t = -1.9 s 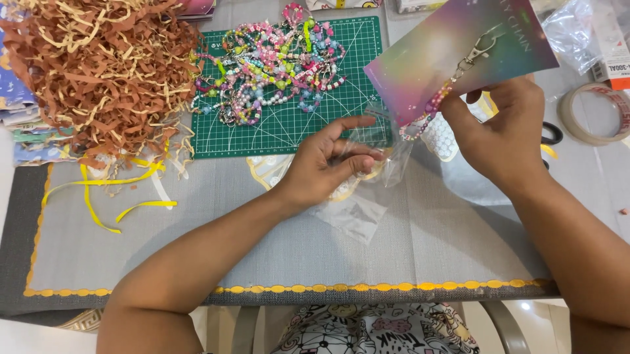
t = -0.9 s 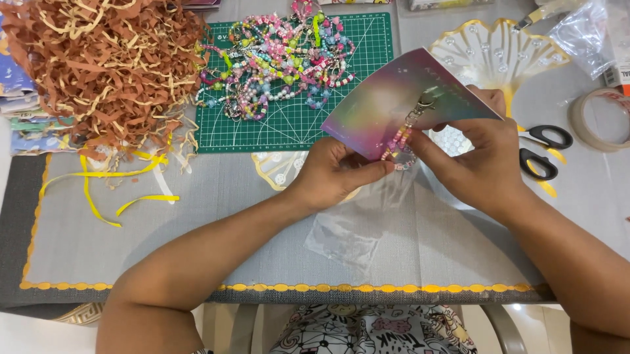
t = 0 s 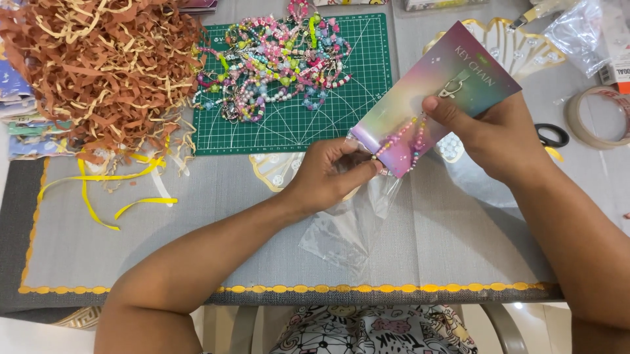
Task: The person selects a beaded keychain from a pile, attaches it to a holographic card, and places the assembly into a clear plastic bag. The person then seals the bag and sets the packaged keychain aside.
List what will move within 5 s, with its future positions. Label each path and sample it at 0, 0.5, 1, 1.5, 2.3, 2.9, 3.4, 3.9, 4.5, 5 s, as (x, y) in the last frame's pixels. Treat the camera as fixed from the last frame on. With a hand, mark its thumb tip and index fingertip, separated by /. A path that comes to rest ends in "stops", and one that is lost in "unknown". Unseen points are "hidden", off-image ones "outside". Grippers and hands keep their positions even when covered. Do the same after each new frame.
holographic card with beaded keychain: (433, 100) (462, 83) (456, 93) (453, 92) (447, 102) (446, 103) (452, 94) (447, 101) (444, 113) (419, 119)
clear plastic bag: (350, 214) (370, 209) (372, 212) (372, 210) (367, 206) (363, 209) (367, 202) (366, 205) (365, 203) (378, 183)
left hand: (380, 166)/(379, 169) (388, 192)/(394, 153) (387, 192)/(393, 155) (386, 191)/(390, 138) (386, 184)/(389, 170) (382, 178)/(384, 166) (384, 174)/(385, 155) (380, 166)/(388, 159) (379, 163)/(386, 156) (379, 160)/(372, 167)
right hand: (428, 100)/(431, 79) (449, 83)/(469, 96) (442, 92)/(453, 113) (443, 88)/(449, 113) (437, 96)/(454, 101) (444, 98)/(462, 100) (438, 91)/(457, 114) (434, 99)/(457, 101) (432, 108)/(453, 112) (455, 87)/(479, 48)

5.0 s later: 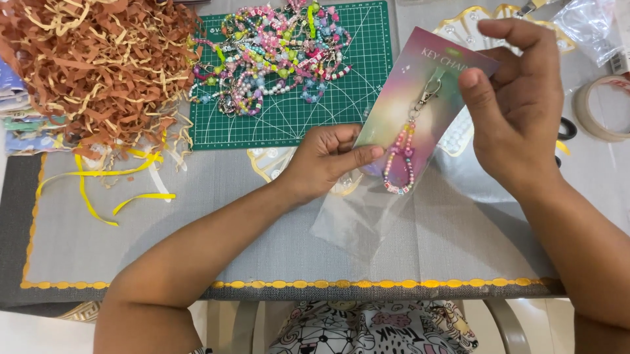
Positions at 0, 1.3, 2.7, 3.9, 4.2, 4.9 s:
holographic card with beaded keychain: (421, 110) (378, 159) (362, 167) (363, 161) (370, 163) (372, 165)
clear plastic bag: (379, 177) (374, 167) (362, 162) (363, 159) (370, 163) (372, 165)
left hand: (380, 153)/(373, 160) (371, 139)/(375, 134) (359, 125)/(357, 105) (343, 105)/(345, 96) (343, 108)/(348, 102) (353, 112)/(358, 110)
right hand: (459, 77)/(486, 34) (420, 107)/(416, 103) (385, 136)/(398, 124) (395, 112)/(394, 109) (398, 110)/(394, 102) (397, 110)/(390, 114)

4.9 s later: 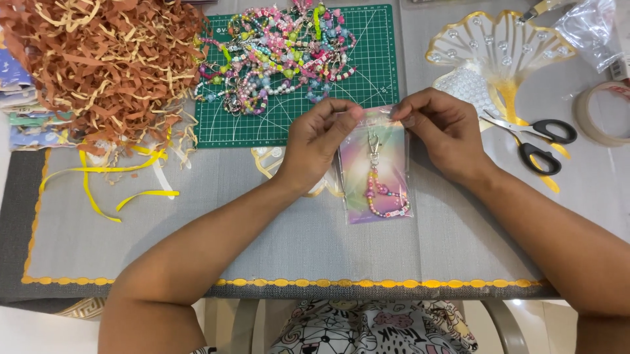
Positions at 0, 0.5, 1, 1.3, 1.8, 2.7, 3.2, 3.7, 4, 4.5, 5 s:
holographic card with beaded keychain: (375, 165) (379, 177) (380, 184) (377, 175) (363, 169) (367, 175) (372, 187) (408, 56) (406, 85) (402, 94) (397, 91)
clear plastic bag: (375, 165) (379, 177) (380, 184) (377, 175) (363, 169) (367, 175) (372, 187) (408, 56) (406, 85) (402, 94) (397, 91)
left hand: (357, 113)/(362, 111) (369, 130)/(375, 127) (361, 122)/(377, 129) (348, 116)/(368, 120) (335, 108)/(353, 117) (342, 115)/(359, 123) (361, 124)/(375, 129) outside (390, 18)/(389, 8) (386, 41)/(392, 57) (379, 43)/(390, 35)
right hand: (401, 112)/(393, 115) (411, 114)/(389, 114) (382, 130)/(385, 134) (389, 115)/(383, 122) (387, 121)/(383, 137) (402, 124)/(397, 140) (398, 125)/(390, 126) outside (423, 12)/(413, 39) (428, 23)/(418, 42) (430, 29)/(416, 42)

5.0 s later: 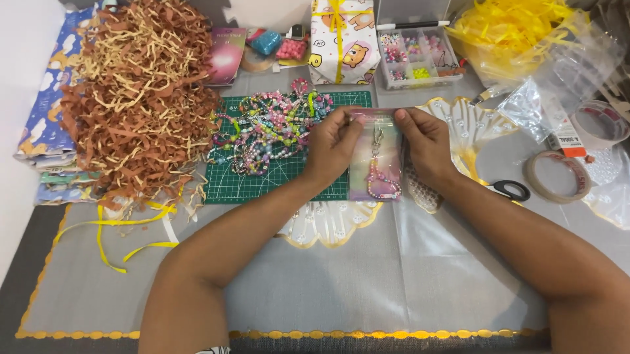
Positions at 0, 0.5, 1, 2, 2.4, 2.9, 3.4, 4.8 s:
holographic card with beaded keychain: (375, 155) (374, 165) (375, 168) (374, 163) (388, 139) (455, 120) (451, 127) (441, 122)
clear plastic bag: (375, 155) (374, 165) (375, 168) (374, 163) (388, 139) (455, 120) (451, 127) (441, 122)
left hand: (358, 120)/(366, 114) (363, 122)/(370, 124) (365, 124)/(375, 125) (350, 116)/(367, 117) (351, 116)/(364, 105) (344, 116)/(347, 106) (343, 115)/(347, 106) (354, 120)/(355, 110)
right hand: (397, 110)/(388, 119) (397, 112)/(385, 116) (385, 123)/(386, 119) (396, 112)/(391, 115) (422, 91)/(420, 96) (473, 75)/(474, 84) (467, 90)/(475, 83) (449, 114)/(438, 110)

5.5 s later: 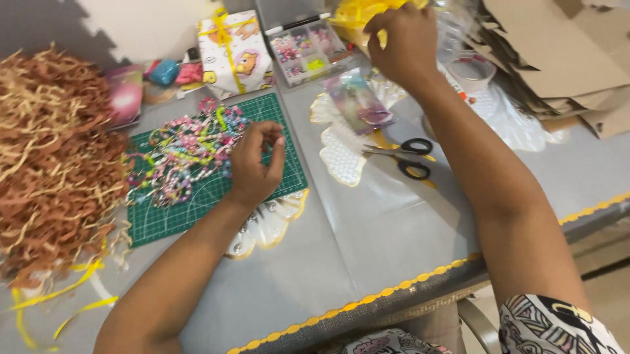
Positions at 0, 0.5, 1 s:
left hand: (280, 138)/(280, 130) (288, 143)/(289, 137) (292, 144)/(292, 137)
right hand: (380, 36)/(370, 35) (519, 37)/(544, 43) (528, 33)/(521, 32)

